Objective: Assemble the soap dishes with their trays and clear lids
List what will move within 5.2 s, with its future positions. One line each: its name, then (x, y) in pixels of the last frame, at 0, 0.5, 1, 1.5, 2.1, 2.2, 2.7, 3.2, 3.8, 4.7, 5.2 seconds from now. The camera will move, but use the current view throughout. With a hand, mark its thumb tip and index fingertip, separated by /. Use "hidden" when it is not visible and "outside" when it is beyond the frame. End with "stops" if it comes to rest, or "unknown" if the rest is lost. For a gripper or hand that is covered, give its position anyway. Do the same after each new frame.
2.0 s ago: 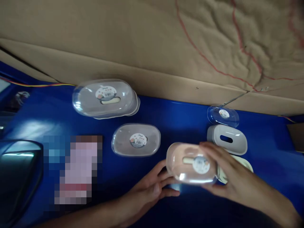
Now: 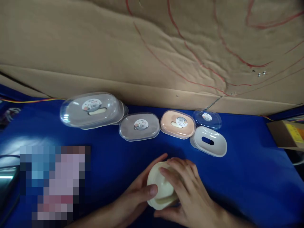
grey slotted soap dish: (209, 141) (205, 140) (168, 183) (161, 183) (161, 176) (162, 176) (161, 175) (161, 174) (157, 173) (158, 174) (158, 178)
clear lid with sticker: (207, 119) (207, 119) (207, 119) (207, 119) (209, 129) (209, 129) (211, 133) (220, 135) (168, 179) (169, 183) (170, 185)
cream drip tray: (162, 185) (158, 177) (147, 178) (166, 181) (164, 175) (164, 175) (163, 174) (163, 173) (159, 171) (163, 172) (163, 173)
left hand: (158, 187)/(166, 159) (139, 156)/(158, 154) (150, 162)/(170, 166) (152, 190)/(172, 167) (149, 179)/(166, 161) (149, 179)/(166, 161) (149, 173)/(165, 159) (147, 169)/(165, 164) (146, 171)/(168, 166) (157, 205)/(169, 154) (148, 219)/(168, 157)
right hand: (157, 221)/(160, 170) (202, 151)/(206, 132) (172, 200)/(169, 172) (169, 211)/(167, 172) (201, 144)/(212, 126) (202, 144)/(212, 126) (208, 142)/(217, 126) (214, 150)/(225, 130) (175, 203)/(173, 173) (177, 194)/(172, 185) (178, 206)/(176, 182)

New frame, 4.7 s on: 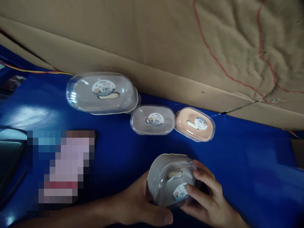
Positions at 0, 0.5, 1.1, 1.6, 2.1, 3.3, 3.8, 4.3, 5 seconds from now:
grey slotted soap dish: (171, 179) (172, 184) (176, 178) (184, 179) (182, 180) (185, 170) (194, 151) (200, 148) (202, 147)
clear lid with sticker: (177, 186) (178, 189) (180, 198) (185, 194) (185, 194) (186, 178) (194, 150) (201, 145) (203, 144)
cream drip tray: (174, 175) (176, 177) (180, 182) hidden hidden (183, 168) hidden hidden hidden
mauve-grey slotted soap dish: (152, 120) (152, 120) (152, 120) (152, 120) (152, 120) (152, 120) (152, 120) (154, 123) (151, 133)
clear lid with sticker: (153, 118) (153, 118) (153, 118) (153, 118) (153, 118) (153, 118) (153, 118) (155, 121) (152, 131)
left hand: (177, 225)/(184, 157) outside/(184, 161) outside/(179, 170) (168, 217)/(167, 172) (168, 220)/(166, 172) (167, 191)/(166, 156) (157, 161)/(166, 147) (153, 145)/(155, 125) (152, 145)/(148, 124)
right hand: (183, 198)/(182, 190) (185, 211)/(188, 189) (204, 216)/(192, 158) (197, 225)/(198, 166) (197, 226)/(197, 159) (185, 199)/(194, 160) (194, 165)/(211, 141) (207, 164)/(199, 164) (202, 175)/(196, 177)

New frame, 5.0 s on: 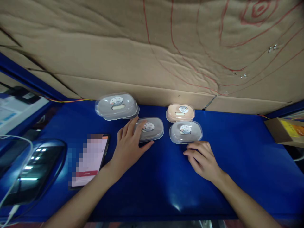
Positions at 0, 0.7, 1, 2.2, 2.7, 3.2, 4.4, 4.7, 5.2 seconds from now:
mauve-grey slotted soap dish: (149, 130) (156, 154) (161, 163) (167, 162) (162, 164) (160, 149) (155, 142) (153, 141) (150, 135)
clear lid with sticker: (149, 127) (150, 130) (152, 133) (147, 121) stops
cream drip tray: hidden (157, 152) (162, 161) (166, 162) (158, 192) (158, 192) (158, 170) (151, 178) (130, 161)
left hand: (151, 139)/(146, 122) (153, 141)/(145, 123) (152, 141)/(148, 125) (164, 188)/(171, 149) (156, 187)/(166, 148) (157, 164)/(163, 144) (150, 153)/(157, 143) (164, 163)/(163, 141) (158, 154)/(162, 139)
right hand: (190, 153)/(185, 154) (174, 171)/(168, 157) (172, 181)/(170, 172) (178, 180)/(179, 142) (180, 173)/(177, 145) (180, 177)/(175, 177) (173, 179)/(161, 179) (172, 177)/(160, 176) (189, 144)/(190, 130)

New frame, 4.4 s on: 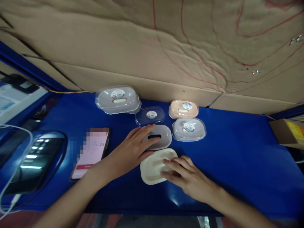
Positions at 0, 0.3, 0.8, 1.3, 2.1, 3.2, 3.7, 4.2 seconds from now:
grey slotted soap dish: (189, 130) (189, 130) (187, 130) (188, 135) (178, 161) (172, 151) (171, 149) (170, 149)
clear lid with sticker: (189, 128) (189, 128) (188, 128) (189, 132) (180, 156) (174, 145) (178, 111) (178, 107)
cream drip tray: hidden hidden hidden hidden (178, 159) (172, 149) (171, 148) (170, 147)
mauve-grey slotted soap dish: (157, 137) (154, 137) (151, 129) stops
cream drip tray: (159, 166) (152, 173) (132, 155) stops
left hand: (151, 148)/(159, 138) (165, 159)/(165, 137) (159, 150)/(164, 135) (161, 152)/(167, 136) (174, 187)/(168, 139) (170, 169)/(157, 128) (169, 170)/(154, 127) (168, 169)/(157, 130)
right hand: (173, 175)/(162, 174) (173, 174)/(161, 172) (192, 141)/(193, 127) (190, 146)/(195, 127) (191, 183)/(186, 145) (182, 172)/(175, 135) (180, 121)/(181, 107) (181, 121)/(185, 104)

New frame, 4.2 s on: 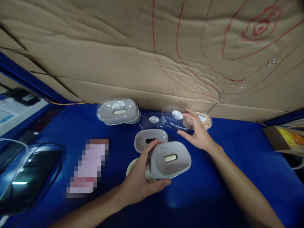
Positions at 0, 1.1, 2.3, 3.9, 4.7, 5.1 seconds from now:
peach slotted soap dish: (203, 121) (203, 121) (203, 121) (206, 123) (207, 124) (205, 138)
clear lid with sticker: (202, 118) (202, 118) (202, 118) (209, 120) (211, 123) (211, 138)
cream drip tray: (181, 121) (181, 121) (181, 121) (207, 123) (209, 126) (207, 140)
grey slotted soap dish: (170, 160) (170, 160) (179, 175) (177, 139) stops
cream drip tray: (170, 158) (170, 157) (174, 185) (181, 165) stops
cream drip tray: (132, 168) (132, 168) (132, 168) (139, 165) (144, 161) (142, 161)
left hand: (168, 181)/(157, 141) (168, 186)/(159, 145) (170, 217)/(166, 153) (168, 191)/(175, 166) (168, 176)/(170, 159) (168, 171)/(167, 159)
right hand: (179, 132)/(182, 115) (181, 131)/(182, 114) (195, 204)/(174, 165) (206, 128)/(208, 112) (207, 133)/(212, 115) (207, 151)/(214, 131)

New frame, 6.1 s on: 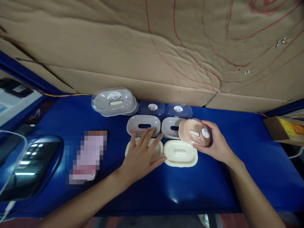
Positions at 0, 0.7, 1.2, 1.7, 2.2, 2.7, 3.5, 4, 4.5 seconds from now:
peach slotted soap dish: (194, 132) (172, 152) (171, 153) (172, 152) (174, 157) (208, 136) (206, 130) (208, 129) (208, 129)
clear lid with sticker: (199, 132) (200, 134) (212, 130) (206, 115) stops
cream drip tray: (195, 134) (173, 150) (172, 152) (173, 150) (175, 156) (168, 162) (170, 160) (177, 161) (203, 146)
left hand: (165, 155)/(162, 135) (166, 171)/(161, 138) (166, 172)/(162, 139) (166, 172)/(163, 138) (166, 186)/(162, 142) (163, 189)/(164, 145) (165, 183)/(163, 144) (172, 193)/(169, 149) (164, 163)/(164, 141)
right hand: (194, 145)/(203, 122) (193, 155)/(201, 122) (213, 139)/(216, 125) (209, 131)/(207, 122) (182, 190)/(176, 150) (212, 152)/(212, 134) (205, 142)/(201, 133) (183, 187)/(179, 150) (205, 164)/(203, 140)

